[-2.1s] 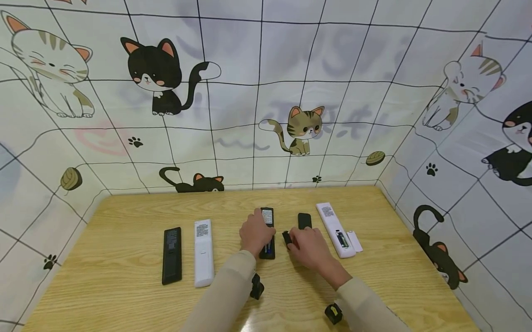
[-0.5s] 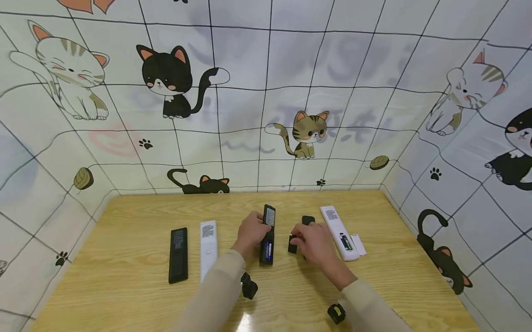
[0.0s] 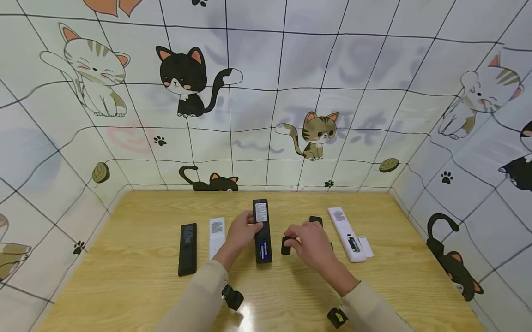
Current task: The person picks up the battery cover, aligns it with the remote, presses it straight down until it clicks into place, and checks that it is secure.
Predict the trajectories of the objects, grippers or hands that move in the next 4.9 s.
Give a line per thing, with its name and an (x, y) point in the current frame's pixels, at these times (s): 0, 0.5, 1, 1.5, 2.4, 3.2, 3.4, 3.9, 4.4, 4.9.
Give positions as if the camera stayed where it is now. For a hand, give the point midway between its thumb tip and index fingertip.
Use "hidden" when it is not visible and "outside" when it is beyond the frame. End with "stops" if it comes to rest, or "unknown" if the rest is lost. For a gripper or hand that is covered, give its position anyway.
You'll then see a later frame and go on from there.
black battery cover: (286, 245) (272, 252) (261, 253) (260, 256) stops
right hand: (287, 241) (272, 248) (264, 248) (263, 252) (264, 254) (265, 251) (267, 244) stops

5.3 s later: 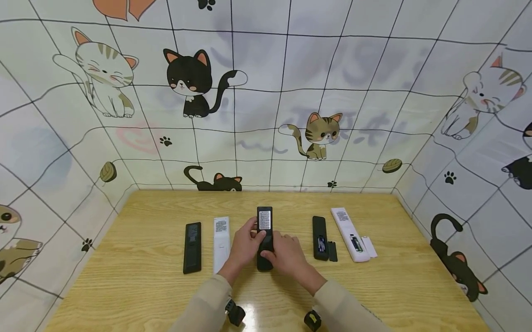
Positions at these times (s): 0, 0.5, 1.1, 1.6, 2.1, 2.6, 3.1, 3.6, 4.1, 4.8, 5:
black remote with white label: (265, 239) (260, 236) (252, 243) stops
black battery cover: (264, 257) (261, 255) (252, 260) stops
left hand: (267, 225) (262, 222) (252, 230) (250, 232) (249, 229) (252, 227) (263, 226) (276, 227) (301, 229) (323, 229) (326, 232)
right hand: (270, 245) (270, 244) (283, 241) (284, 241) (284, 241) (288, 239) (303, 234) (316, 235) (335, 239) (343, 246) (341, 247)

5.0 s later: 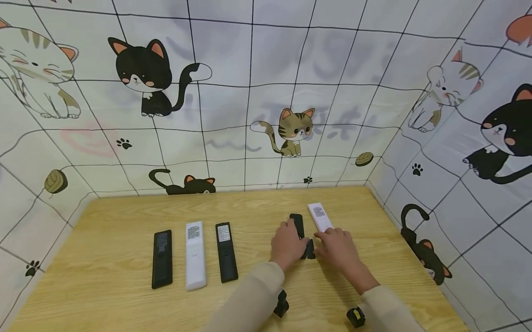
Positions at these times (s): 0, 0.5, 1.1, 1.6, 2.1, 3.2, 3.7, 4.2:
rounded black remote: (298, 234) (299, 232) (298, 233) (302, 233) (290, 231) (249, 244) stops
black battery cover: (310, 249) (310, 248) (311, 249) (312, 251) (309, 254) (272, 255) (253, 255) (252, 257)
left hand: (303, 230) (302, 235) (299, 239) (301, 235) (294, 223) (254, 228) stops
right hand: (318, 244) (314, 244) (313, 249) (316, 249) (312, 248) (273, 249) (256, 250) (253, 251)

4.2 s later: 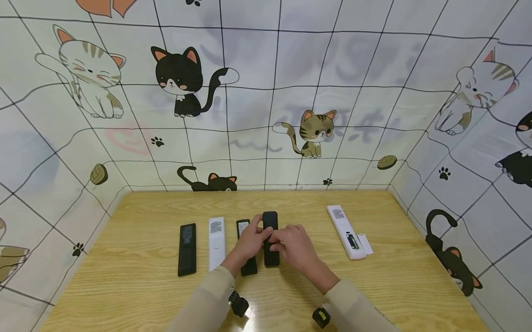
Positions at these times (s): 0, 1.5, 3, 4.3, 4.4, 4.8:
right hand: (273, 247) (274, 248) (278, 243) (277, 247) (277, 247) (291, 241)

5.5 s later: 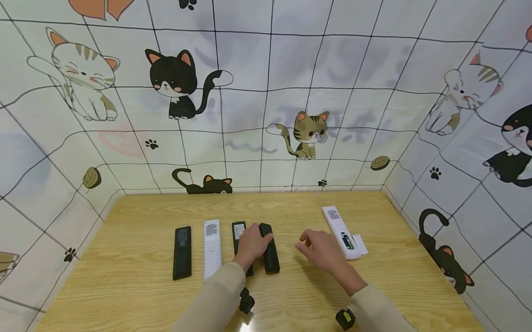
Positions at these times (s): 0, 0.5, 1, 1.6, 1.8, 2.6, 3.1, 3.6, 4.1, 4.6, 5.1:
white remote: (341, 232) (341, 232) (341, 232) (341, 232) (341, 232) (341, 232) (343, 229) (342, 228) (349, 229) (354, 233) (352, 236)
left hand: (269, 232) (268, 229) (267, 230) (270, 223) (276, 222) (326, 235) (348, 244) (349, 239) (346, 240) (345, 243) (343, 250)
right hand: (301, 243) (302, 246) (303, 247) (312, 245) (323, 243) (371, 241) (365, 239) (362, 241) (365, 243) (371, 244) (372, 242)

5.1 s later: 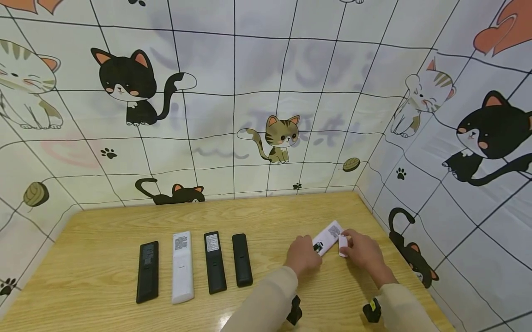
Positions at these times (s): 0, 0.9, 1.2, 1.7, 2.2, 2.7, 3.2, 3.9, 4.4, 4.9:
white remote: (325, 241) (305, 233) (283, 224) (266, 222) (261, 240) (262, 244) stops
white battery cover: (343, 244) (333, 239) (319, 235) (298, 236) (284, 243) (275, 252) (266, 259) stops
left hand: (318, 254) (301, 236) (284, 227) (268, 224) (265, 231) stops
right hand: (346, 243) (336, 233) (320, 229) (299, 230) (285, 238) (276, 247) (268, 255) stops

